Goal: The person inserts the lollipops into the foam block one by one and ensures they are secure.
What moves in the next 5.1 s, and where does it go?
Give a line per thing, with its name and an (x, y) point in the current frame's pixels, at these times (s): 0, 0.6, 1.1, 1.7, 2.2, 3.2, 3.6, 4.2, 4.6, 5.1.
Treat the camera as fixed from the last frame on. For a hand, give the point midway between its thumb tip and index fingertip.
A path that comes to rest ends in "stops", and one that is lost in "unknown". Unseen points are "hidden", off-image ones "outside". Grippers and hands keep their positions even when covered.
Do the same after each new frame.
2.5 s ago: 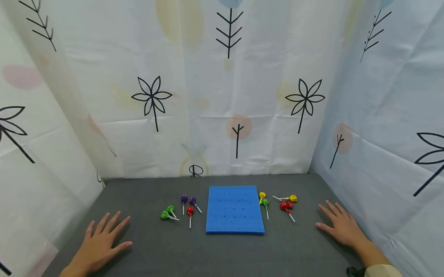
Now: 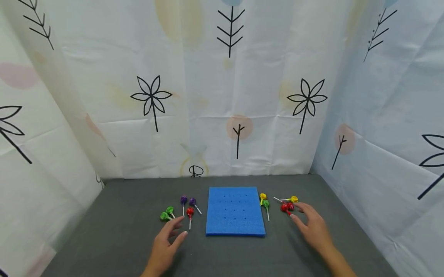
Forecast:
green lollipop: (266, 205) (266, 205) (266, 205) (266, 204) (266, 203) (261, 190) (255, 183) (251, 183) (248, 184) (247, 187)
left hand: (183, 225) (200, 221) (210, 222) (212, 223) stops
right hand: (293, 211) (278, 205) (271, 201) (264, 202) (263, 204) (259, 187) (254, 181) (250, 181) (246, 184) (246, 181)

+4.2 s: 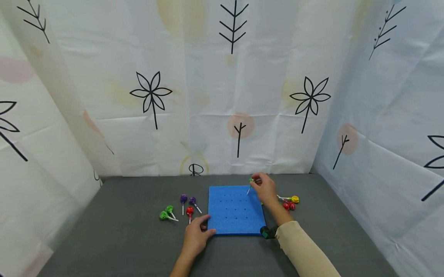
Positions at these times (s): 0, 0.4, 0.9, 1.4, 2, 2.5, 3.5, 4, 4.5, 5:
right hand: (251, 181) (247, 183) (247, 181) (246, 181) (250, 182) (257, 184) (262, 194) stops

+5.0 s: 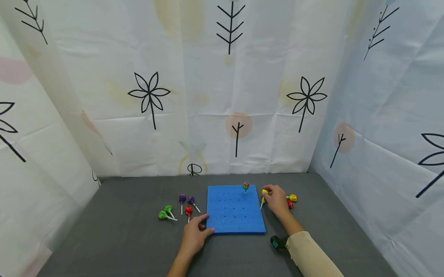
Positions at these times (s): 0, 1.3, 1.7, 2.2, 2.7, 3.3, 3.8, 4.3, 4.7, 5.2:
yellow lollipop: (264, 194) (267, 191) (263, 188) (256, 187) (251, 187) (248, 189) (246, 191) stops
right hand: (263, 192) (267, 190) (264, 187) (257, 186) (251, 186) (248, 187) (246, 191) stops

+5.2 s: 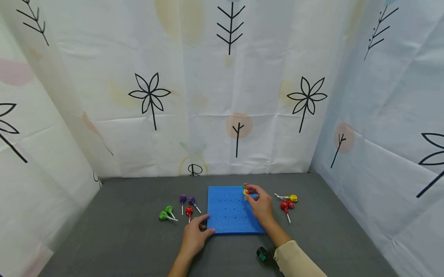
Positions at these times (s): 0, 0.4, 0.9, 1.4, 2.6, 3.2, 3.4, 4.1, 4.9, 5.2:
right hand: (246, 191) (247, 191) (254, 193) (264, 201) (284, 206) (287, 206) (286, 205) (281, 206) (278, 209) (276, 207)

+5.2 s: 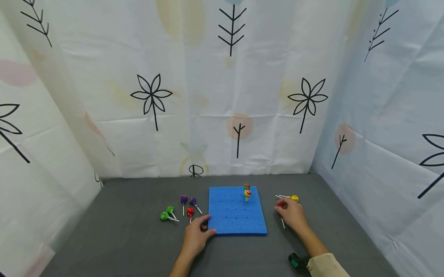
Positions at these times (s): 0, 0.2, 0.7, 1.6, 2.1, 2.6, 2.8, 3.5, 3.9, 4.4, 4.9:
red lollipop: (281, 205) (279, 204) (273, 201) (263, 198) (255, 196) (247, 196) (245, 196) (238, 197) (237, 198) stops
right hand: (277, 208) (275, 206) (269, 202) (259, 196) (253, 196) unknown

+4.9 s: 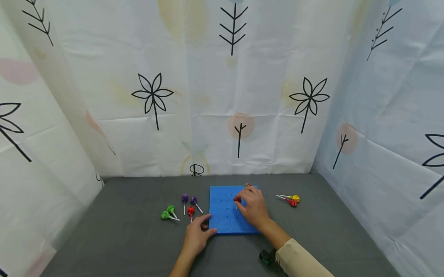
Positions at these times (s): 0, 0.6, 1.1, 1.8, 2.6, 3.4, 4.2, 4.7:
right hand: (234, 202) (234, 201) (238, 202) (249, 203) (265, 202) (281, 200) (288, 202) (292, 204)

